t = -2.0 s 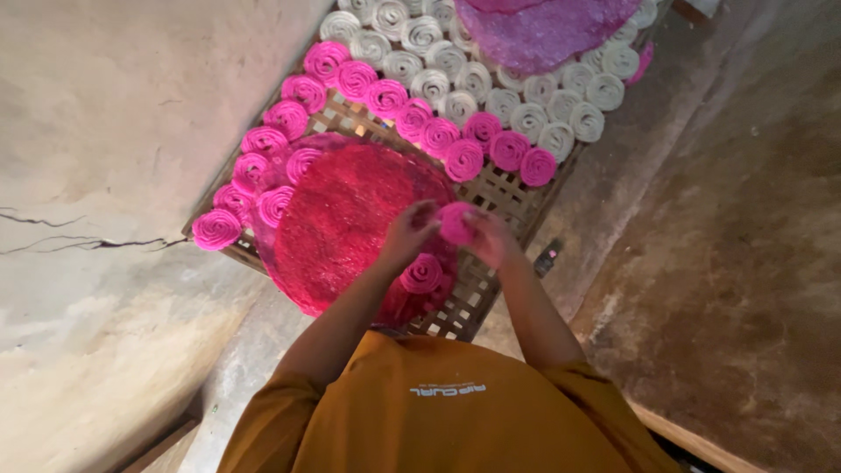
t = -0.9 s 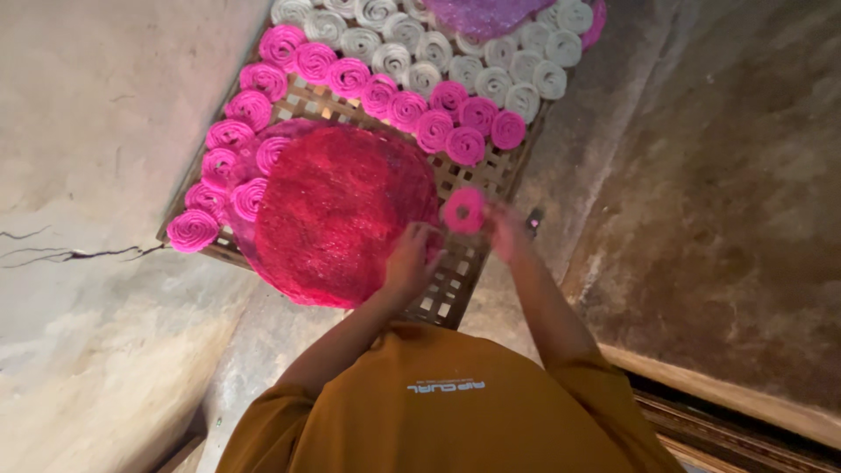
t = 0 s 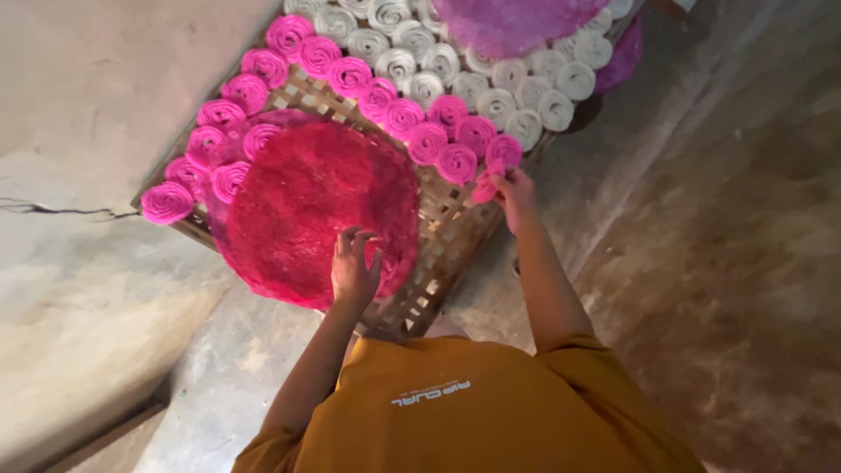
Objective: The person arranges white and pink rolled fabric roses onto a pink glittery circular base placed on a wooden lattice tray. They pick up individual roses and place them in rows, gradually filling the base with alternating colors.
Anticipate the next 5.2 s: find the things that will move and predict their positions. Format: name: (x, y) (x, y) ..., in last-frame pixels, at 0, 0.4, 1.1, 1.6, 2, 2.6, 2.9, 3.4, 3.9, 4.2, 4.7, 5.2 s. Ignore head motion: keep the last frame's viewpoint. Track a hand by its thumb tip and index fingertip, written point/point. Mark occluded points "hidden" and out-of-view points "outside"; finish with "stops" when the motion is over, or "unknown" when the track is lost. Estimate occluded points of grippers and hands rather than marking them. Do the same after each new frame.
pink rolled rose: (486, 187) (466, 186) (471, 198) (490, 163) stops
round red glittery sheet: (322, 213) (322, 213) (322, 213) (322, 213) (324, 223) outside outside stops
round pink translucent sheet: hidden hidden hidden hidden hidden (309, 203) (309, 203) (368, 224) (398, 218) stops
round crimson translucent sheet: hidden hidden hidden hidden hidden (405, 171) (405, 171) (450, 206) hidden hidden hidden hidden
pink rolled rose: hidden hidden hidden hidden hidden (273, 142) (273, 142) (338, 169) (363, 170) (369, 162) (319, 148) (307, 123)
pink rolled rose: (233, 181) (233, 181) (233, 181) (233, 181) (233, 181) (233, 181) (233, 181) (291, 208) (311, 190) (319, 182) stops
pink rolled rose: hidden hidden hidden hidden hidden (324, 140) (324, 140) (387, 169) (406, 160) (392, 86) (319, 65) (329, 64)
pink rolled rose: hidden hidden hidden hidden hidden (257, 223) (257, 223) (324, 248) (362, 247) stops
pink rolled rose: hidden hidden hidden hidden hidden (296, 189) (296, 189) (363, 216) (391, 211) stops
pink rolled rose: hidden hidden hidden hidden hidden (285, 263) (285, 263) (349, 288) (374, 278) stops
pink rolled rose: hidden hidden hidden hidden hidden (361, 168) (361, 168) (422, 198) (441, 189) stops
pink rolled rose: hidden hidden hidden hidden hidden (320, 230) (320, 230) (383, 257) (409, 247) stops
pink rolled rose: hidden hidden hidden hidden hidden (363, 215) (363, 215) (425, 242) (447, 232) stops
pink rolled rose: hidden hidden hidden hidden hidden (383, 262) (383, 262) (441, 285) (473, 277) stops
left hand: (379, 254)/(373, 237) (383, 251)/(373, 233) (392, 250)/(380, 228) (388, 231)/(382, 227) (371, 237)/(368, 232) (397, 295)/(382, 268) (385, 289)/(377, 266) (426, 311)/(431, 290) (360, 186)/(340, 173) (369, 163)/(352, 149) (323, 155)/(314, 143) (305, 121)/(287, 109)
right hand: (495, 179)/(495, 174) (478, 193)/(480, 188) (478, 203)/(482, 198) (461, 202)/(465, 195) (401, 180)/(406, 164) outside (423, 182)/(425, 163) (453, 222)/(457, 176) (421, 163)/(424, 154) (399, 84)/(397, 73) (323, 59)/(316, 38) (314, 94)/(315, 112)

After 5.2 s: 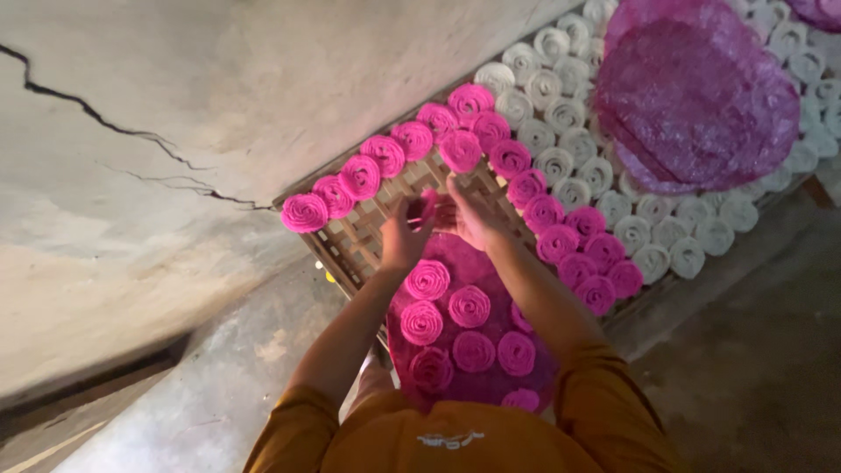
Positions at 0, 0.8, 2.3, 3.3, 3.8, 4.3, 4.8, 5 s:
pink rolled rose: (427, 208) (439, 174) stops
pink rolled rose: (427, 280) (431, 287) (411, 193) stops
pink rolled rose: (420, 322) (420, 322) (395, 244) (386, 219) stops
pink rolled rose: (469, 306) (469, 306) (469, 306) (475, 313) (409, 246) (362, 249) hidden hidden
pink rolled rose: (431, 369) (431, 369) (431, 369) (444, 387) (379, 335) (322, 304) (347, 259) (343, 257)
left hand: (432, 218)/(421, 200) (424, 287)/(414, 274) (402, 296)/(393, 277) (437, 382)/(442, 374) (377, 348)/(374, 331) (327, 305)/(320, 296) (330, 280)/(323, 269) (333, 274)/(324, 265)
right hand: (446, 188)/(437, 198) (432, 205)/(438, 199) (399, 249)/(394, 248) (478, 330)/(482, 326) (417, 256)/(416, 237) (361, 266)/(367, 245) (349, 263)/(345, 241) (346, 267)/(334, 244)

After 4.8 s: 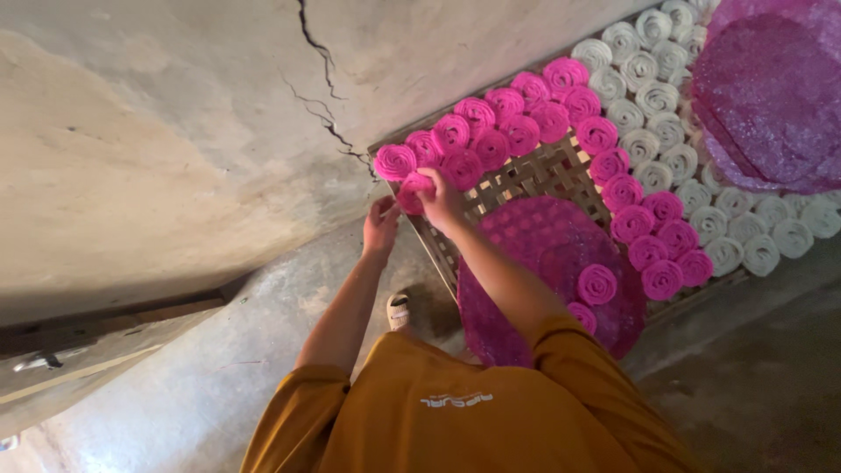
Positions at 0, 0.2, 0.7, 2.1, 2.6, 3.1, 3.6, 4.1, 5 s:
round pink translucent sheet: (545, 284) (545, 284) (545, 284) (545, 284) (571, 281) (533, 235) (513, 217) stops
pink rolled rose: (414, 193) (411, 190) (411, 189) (409, 168) stops
pink rolled rose: (597, 284) (597, 284) (597, 284) (589, 274) (608, 283) (617, 224) (583, 132) stops
pink rolled rose: (524, 308) (524, 308) (524, 308) (524, 308) (524, 308) (509, 268) (498, 249) (494, 251) (501, 233)
pink rolled rose: (580, 318) (580, 318) (580, 318) (580, 318) (580, 318) (557, 270) (540, 253) (536, 246) (596, 168)
left hand: (397, 207)/(390, 197) (398, 204)/(390, 196) (392, 196)/(384, 194) (486, 248)/(485, 216) (494, 235)/(496, 211) (446, 198)/(443, 179) (475, 220)/(479, 200) (486, 249)/(482, 221) (506, 240)/(498, 223)
right hand: (419, 193)/(420, 171) (420, 192)/(415, 166) (432, 186)/(432, 158) (559, 292)/(574, 282) (582, 296)/(600, 290) (644, 227)/(632, 217) (583, 138)/(601, 115) (531, 262)/(538, 252) (584, 183)/(595, 177)

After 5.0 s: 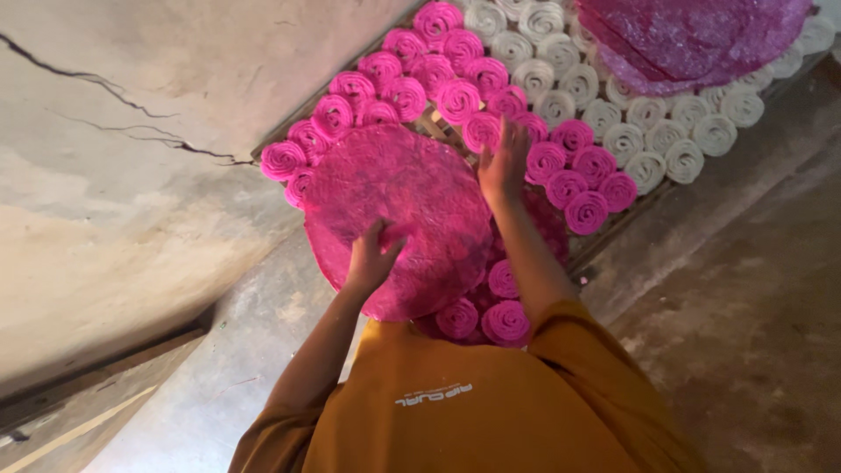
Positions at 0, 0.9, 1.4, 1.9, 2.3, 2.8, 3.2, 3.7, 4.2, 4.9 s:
round pink translucent sheet: (397, 221) (397, 221) (509, 143) (687, 56) stops
round crimson translucent sheet: (513, 263) (513, 263) (513, 263) (513, 263) (475, 286) (402, 234) stops
pink rolled rose: (392, 236) (498, 154) (497, 161) stops
pink rolled rose: hidden hidden (456, 218) (456, 218) (460, 223) (539, 183) (514, 195) stops
pink rolled rose: hidden hidden (419, 252) (419, 252) (419, 252) (345, 219) stops
pink rolled rose: hidden hidden (415, 298) (415, 298) (415, 298) (343, 264) stops
pink rolled rose: hidden hidden (456, 277) (456, 277) (456, 277) (385, 243) stops
pink rolled rose: (505, 279) (505, 279) (505, 279) (505, 279) (505, 279) (430, 246) (427, 241) (443, 254) (523, 233) (576, 267)
pink rolled rose: (456, 317) (456, 317) (456, 317) (456, 317) (456, 317) (386, 295) stops
pink rolled rose: (506, 322) (506, 322) (506, 322) (506, 322) (506, 322) (436, 289) (430, 296) (430, 296) (435, 292) (519, 295)
left hand: (403, 241)/(392, 224) (343, 270)/(309, 256) (412, 261)/(402, 232) (399, 261)/(390, 247) (398, 275)/(393, 263) (326, 233)/(319, 218) (412, 240)/(405, 219) (456, 254)/(443, 237) (425, 288)/(416, 261) (528, 319)/(504, 293)
right hand: (476, 152)/(486, 141) (486, 165)/(502, 145) (554, 129)/(562, 128) (480, 218)/(489, 198) (473, 223)/(475, 217) (544, 184)/(556, 170) (519, 212)/(536, 191) (461, 247)/(449, 249) (525, 226)/(527, 211) (528, 282)/(512, 278)

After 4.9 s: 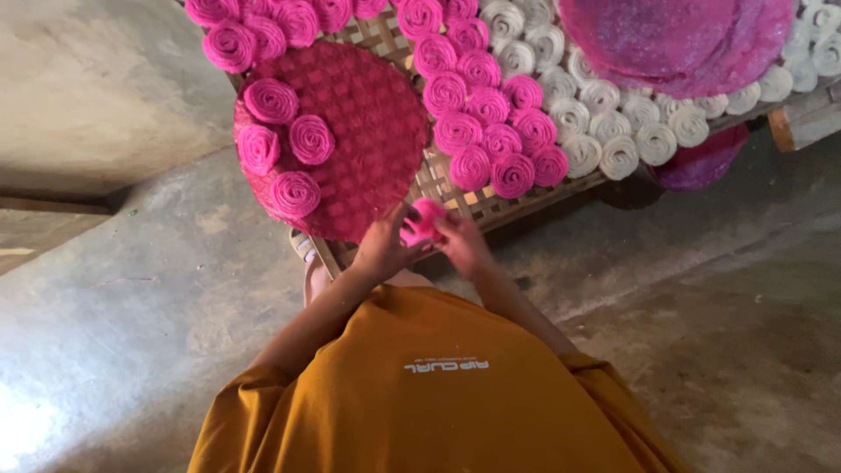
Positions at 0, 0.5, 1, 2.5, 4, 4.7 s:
round crimson translucent sheet: (332, 141) (332, 141) (332, 141) (332, 141) (332, 141) (390, 206)
pink rolled rose: (271, 101) (271, 101) (271, 101) (271, 101) (271, 101) (353, 99)
pink rolled rose: (258, 148) (258, 148) (258, 148) (258, 148) (258, 148) (327, 223)
pink rolled rose: (427, 219) (463, 218) (491, 209) (502, 210) (495, 224) (495, 224)
pink rolled rose: (414, 230) (426, 228) (408, 224) (389, 217) (365, 36) (381, 55)
left hand: (429, 245)/(413, 214) (423, 219)/(430, 212) (401, 213)/(406, 205) (385, 209)/(391, 200) (341, 211)/(322, 184) (308, 218)/(302, 217)
right hand: (444, 216)/(431, 210) (481, 214)/(473, 201) (505, 208)/(498, 199) (508, 202)/(519, 190) (364, 88)/(353, 60) (356, 87)/(358, 80)

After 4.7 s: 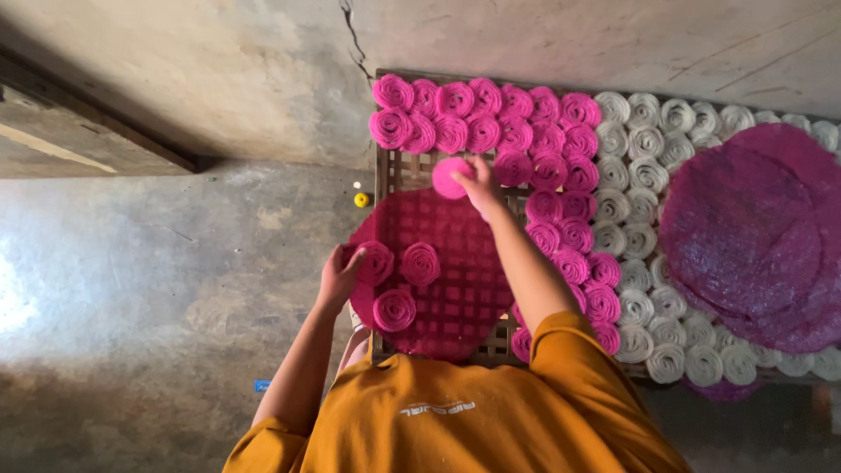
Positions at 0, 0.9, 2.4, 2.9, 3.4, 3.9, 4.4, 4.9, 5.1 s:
round crimson translucent sheet: (431, 273) (426, 275) (408, 285) (403, 284) (396, 293) (383, 269) (391, 260) (366, 244) (369, 242)
pink rolled rose: (452, 177) (477, 172) stops
pink rolled rose: (372, 263) (440, 209) (440, 169) stops
pink rolled rose: (419, 263) (415, 267) (385, 284) (382, 282) (379, 291) (372, 265) (419, 242) (505, 177) (515, 177)
pink rolled rose: (393, 310) (389, 313) (381, 325) (424, 301) (413, 179) (406, 151) stops
left hand: (364, 254)/(358, 249) (359, 274)/(358, 261) (371, 305)/(375, 292) (361, 314)/(364, 304) (362, 306)/(362, 298) (362, 278)/(373, 266) (380, 257)/(390, 242) (314, 255)/(325, 240) (314, 259)/(324, 242)
right hand: (460, 170)/(463, 165) (453, 197)/(448, 190) (414, 307)/(405, 299) (445, 283)/(438, 276) (428, 174)/(433, 152) (392, 261)/(393, 246) (424, 241)/(425, 232) (507, 175)/(516, 163) (512, 176)/(530, 152)

